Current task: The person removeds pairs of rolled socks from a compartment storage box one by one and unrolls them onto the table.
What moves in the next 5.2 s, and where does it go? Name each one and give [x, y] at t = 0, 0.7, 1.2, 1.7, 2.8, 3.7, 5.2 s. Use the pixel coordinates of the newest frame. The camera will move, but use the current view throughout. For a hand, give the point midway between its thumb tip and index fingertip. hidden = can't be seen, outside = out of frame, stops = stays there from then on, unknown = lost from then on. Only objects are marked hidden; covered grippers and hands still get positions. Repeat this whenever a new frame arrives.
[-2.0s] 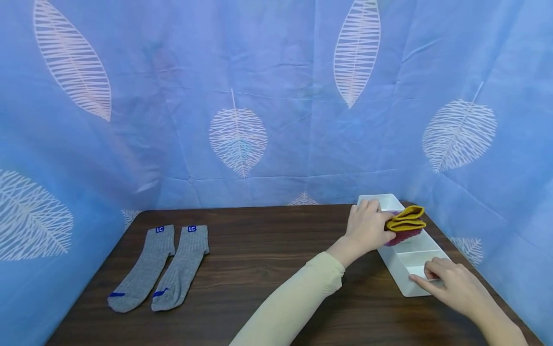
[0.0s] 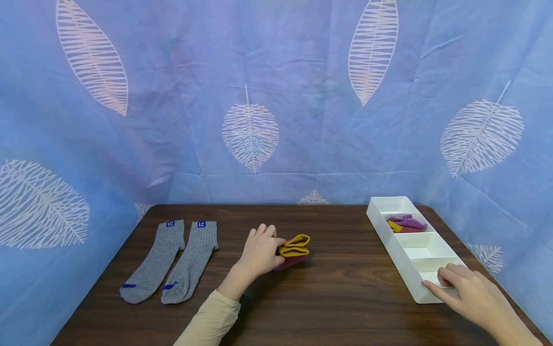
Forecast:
maroon sock with yellow cuff: [295, 252] [288, 254] [288, 254] [287, 252] [289, 258] [279, 262] [266, 254]
maroon sock with yellow cuff: [297, 241] [294, 239] [290, 233] [288, 234] [290, 255] [275, 270] [258, 261]
left hand: [292, 251] [289, 250] [285, 251] [283, 251] [284, 252] [282, 257] [267, 230]
right hand: [440, 287] [416, 281] [355, 268] [306, 261] [299, 239] [297, 278] [277, 292]

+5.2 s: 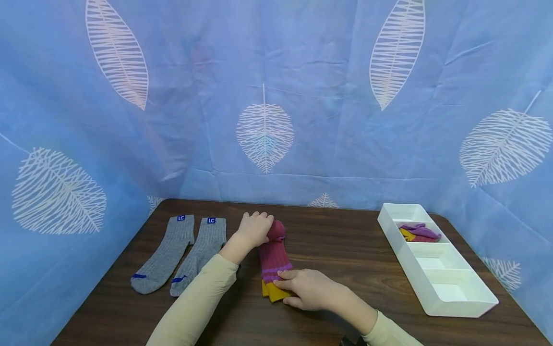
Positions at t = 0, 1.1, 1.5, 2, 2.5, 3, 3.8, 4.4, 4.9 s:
maroon sock with yellow cuff: [275, 255] [274, 251] [274, 249] [274, 249] [272, 244] [273, 245] [282, 244] [284, 238] [277, 239]
maroon sock with yellow cuff: [266, 261] [266, 258] [266, 257] [266, 256] [266, 250] [267, 250] [280, 248] [284, 243] [278, 245]
left hand: [277, 231] [274, 220] [270, 211] [270, 219] [263, 195] [272, 217] [271, 224] [270, 241] [265, 267]
right hand: [285, 293] [285, 294] [285, 295] [285, 294] [286, 293] [285, 294] [303, 282] [324, 252] [313, 229]

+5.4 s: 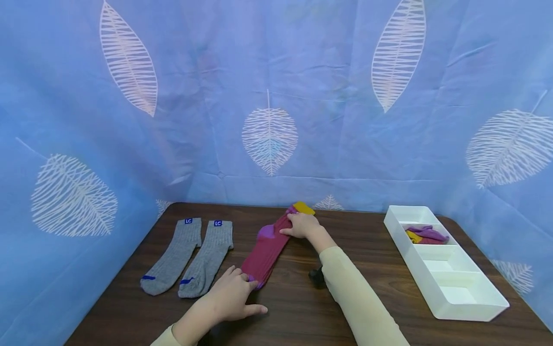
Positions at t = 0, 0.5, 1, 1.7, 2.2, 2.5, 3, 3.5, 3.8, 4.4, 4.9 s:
maroon sock with yellow cuff: [270, 247] [260, 251] [256, 248] [255, 251] [255, 249] [257, 246] [263, 244] [281, 245] [289, 247] [290, 254] [291, 255]
maroon sock with yellow cuff: [270, 250] [258, 254] [253, 250] hidden hidden hidden [253, 253] stops
left hand: [268, 299] [275, 322] [275, 314] [270, 310] [271, 308] [275, 311] [281, 314] [300, 317] [307, 320] [314, 331] [312, 330]
right hand: [290, 224] [267, 230] [263, 228] [270, 217] [266, 215] [266, 210] unknown

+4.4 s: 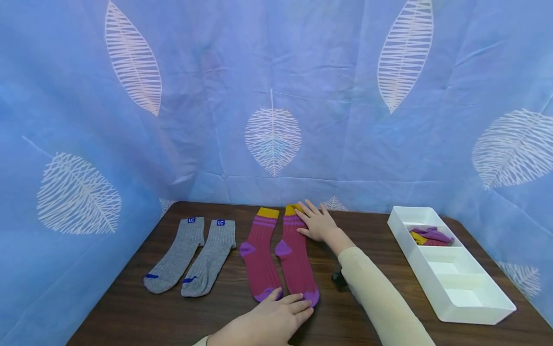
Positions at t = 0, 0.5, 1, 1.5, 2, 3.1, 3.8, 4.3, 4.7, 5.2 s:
left hand: [318, 333] [316, 332] [313, 334] [310, 316] [307, 281] [353, 231] [412, 228] [426, 227] [429, 233] [430, 244]

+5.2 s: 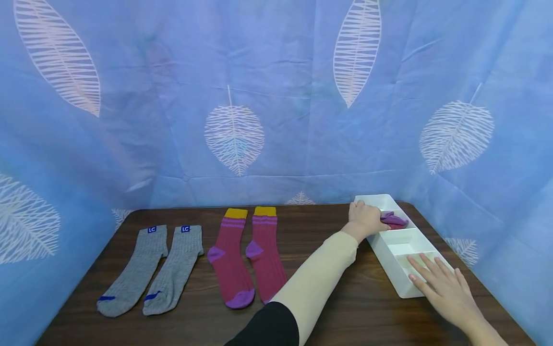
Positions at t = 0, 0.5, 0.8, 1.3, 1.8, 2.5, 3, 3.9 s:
pair of striped toe socks: [392, 221] [394, 221] [396, 221] [399, 218] [396, 209] [372, 208] [356, 226] [329, 256]
left hand: [389, 229] [387, 223] [389, 224] [392, 220] [392, 207] [367, 202] [351, 219] [326, 250]

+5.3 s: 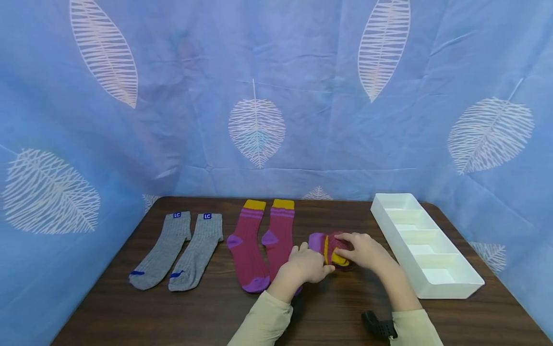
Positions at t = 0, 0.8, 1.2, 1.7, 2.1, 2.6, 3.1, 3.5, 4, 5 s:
pair of striped toe socks: [329, 248] [326, 260] [327, 265] [323, 266] [324, 261] [324, 258] [323, 256] [323, 254] stops
left hand: [334, 271] [342, 299] [334, 300] [335, 304] stops
right hand: [341, 245] [336, 250] [334, 255] [326, 258] [328, 243] [329, 234] [328, 230] [328, 229] [326, 220] [323, 216]

